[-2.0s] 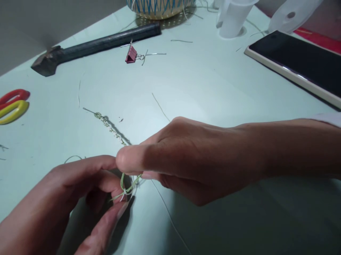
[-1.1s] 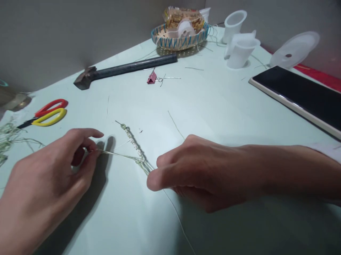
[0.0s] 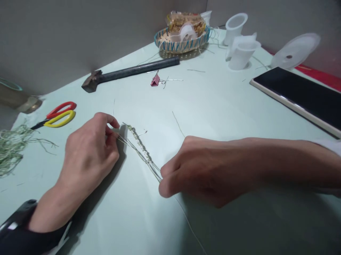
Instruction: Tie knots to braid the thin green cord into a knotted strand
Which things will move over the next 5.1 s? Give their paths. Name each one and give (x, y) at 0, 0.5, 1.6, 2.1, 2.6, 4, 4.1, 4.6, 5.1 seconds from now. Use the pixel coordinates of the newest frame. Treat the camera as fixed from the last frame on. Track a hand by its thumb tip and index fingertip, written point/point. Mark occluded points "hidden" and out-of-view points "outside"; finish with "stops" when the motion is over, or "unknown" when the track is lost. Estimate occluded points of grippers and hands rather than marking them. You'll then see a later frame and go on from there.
green and white braided cord: (144, 152) (146, 150) (148, 149) (146, 154) (144, 157) (137, 155) (136, 154) (133, 151) (135, 148)
left hand: (112, 133)/(118, 123) (84, 138)/(83, 140) unknown
right hand: (197, 182)/(183, 198) (187, 182)/(194, 196) (184, 184)/(190, 193) (176, 168)/(181, 174) (167, 165)/(174, 160) (172, 183)/(153, 182) (161, 191)/(146, 185) (151, 183)/(144, 181) (156, 169)/(147, 185)

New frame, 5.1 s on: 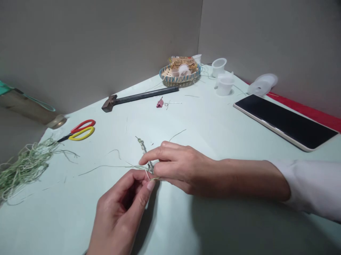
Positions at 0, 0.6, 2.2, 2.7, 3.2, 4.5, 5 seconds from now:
green and white braided cord: (147, 156) (148, 155) (148, 162) (152, 161) (150, 163) (147, 154) (148, 156)
left hand: (155, 182)/(150, 181) (155, 182)/(153, 173) unknown
right hand: (162, 171)/(155, 184) (160, 178)/(156, 175) (177, 165)/(175, 164) (157, 139)/(156, 144) (185, 143)/(182, 143) (164, 154)/(173, 159) (161, 156)/(172, 164)

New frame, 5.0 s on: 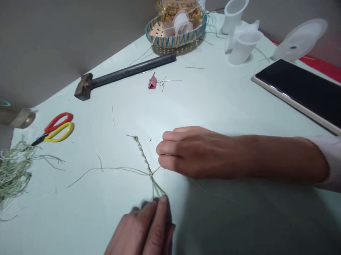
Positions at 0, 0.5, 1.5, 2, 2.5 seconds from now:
green and white braided cord: (146, 161) (149, 160) (151, 158) stops
right hand: (164, 159)/(178, 167) (166, 160)/(177, 165) (156, 154)/(168, 163) (157, 158)/(173, 160) (163, 161)/(164, 161)

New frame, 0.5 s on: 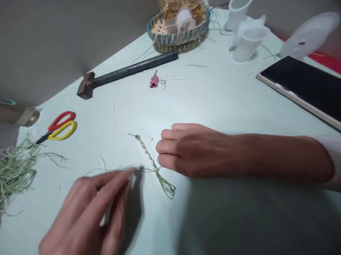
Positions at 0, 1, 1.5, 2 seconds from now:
right hand: (167, 159)/(178, 165) (157, 154)/(169, 162) (158, 157)/(174, 159) (164, 160)/(165, 161)

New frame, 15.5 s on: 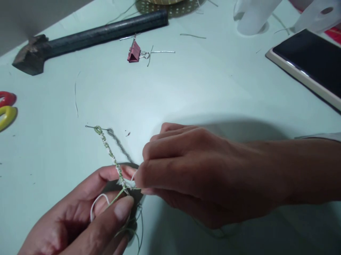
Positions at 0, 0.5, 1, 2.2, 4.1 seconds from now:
right hand: (162, 181)/(151, 195) (169, 171)/(140, 191) (185, 194)/(186, 216) (159, 176)/(142, 185) (155, 180)/(152, 187)

